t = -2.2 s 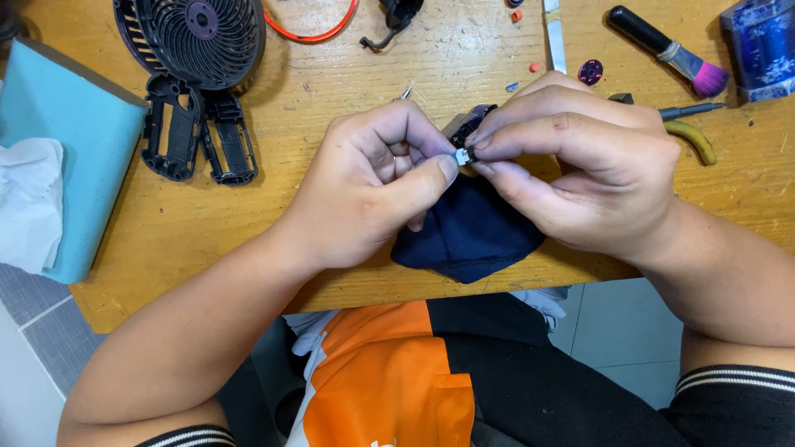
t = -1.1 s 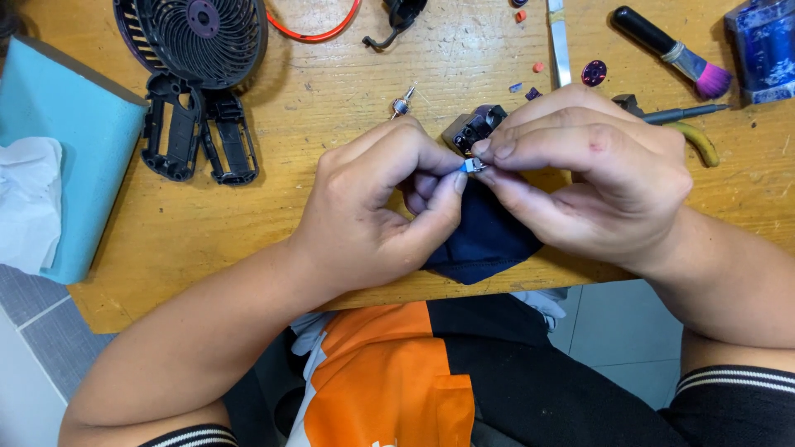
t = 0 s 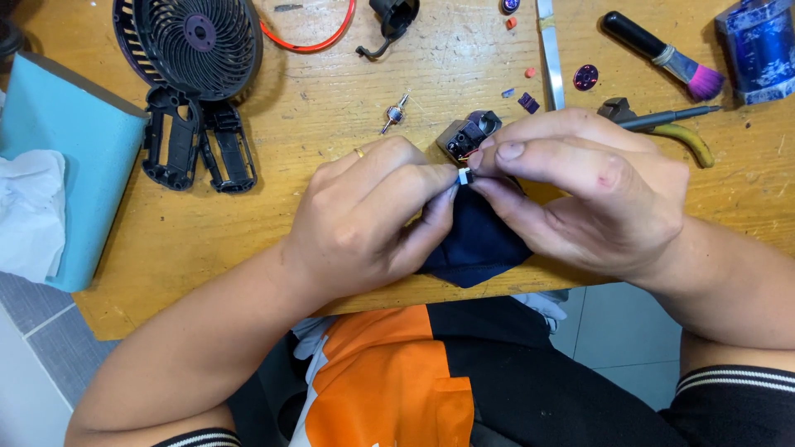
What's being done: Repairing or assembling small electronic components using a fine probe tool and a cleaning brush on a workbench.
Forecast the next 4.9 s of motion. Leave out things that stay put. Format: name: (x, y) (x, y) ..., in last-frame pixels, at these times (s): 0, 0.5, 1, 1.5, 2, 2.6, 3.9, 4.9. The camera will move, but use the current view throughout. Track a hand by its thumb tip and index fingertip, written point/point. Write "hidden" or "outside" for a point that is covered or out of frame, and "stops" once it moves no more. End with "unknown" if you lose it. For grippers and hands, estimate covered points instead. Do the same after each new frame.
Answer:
small blue and white push switch: (465, 176) (468, 175) (465, 172) (464, 168) (482, 159) (483, 161) (475, 179) (479, 171)
left hand: (450, 181)/(449, 175) (449, 180)/(457, 166) (457, 186)/(455, 169) (454, 178)/(459, 162) (454, 197)/(473, 152) (459, 198)/(476, 155) (461, 186)/(472, 166) (468, 179)/(478, 153)
right hand: (464, 174)/(506, 150) (469, 171)/(502, 158) (468, 173)/(500, 154) (471, 169)/(481, 157) (481, 168)/(494, 147) (481, 169)/(494, 148) (487, 187)/(487, 164) (490, 170)/(467, 177)

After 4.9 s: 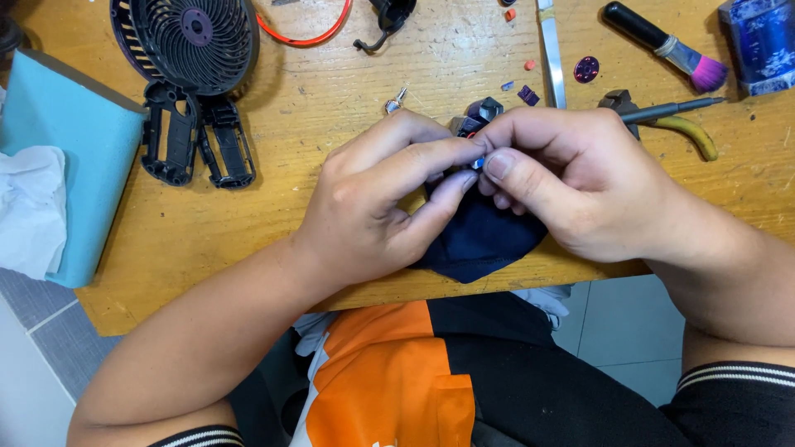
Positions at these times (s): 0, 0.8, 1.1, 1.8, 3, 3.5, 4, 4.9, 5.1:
left hand: (467, 170)/(477, 144) (477, 174)/(487, 153) (474, 177)/(486, 152) (467, 164)/(476, 139) (466, 172)/(474, 162) (466, 172)/(471, 159) (466, 171)/(469, 160) (470, 170)/(476, 158) (467, 169)/(472, 154)
right hand: (490, 162)/(467, 169) (488, 167)/(475, 179) (491, 171)/(473, 178) (499, 158)/(494, 156) (482, 169)/(484, 168) (475, 168)/(477, 161) (474, 171)/(482, 150) (475, 168)/(481, 152) (469, 165)/(484, 137)

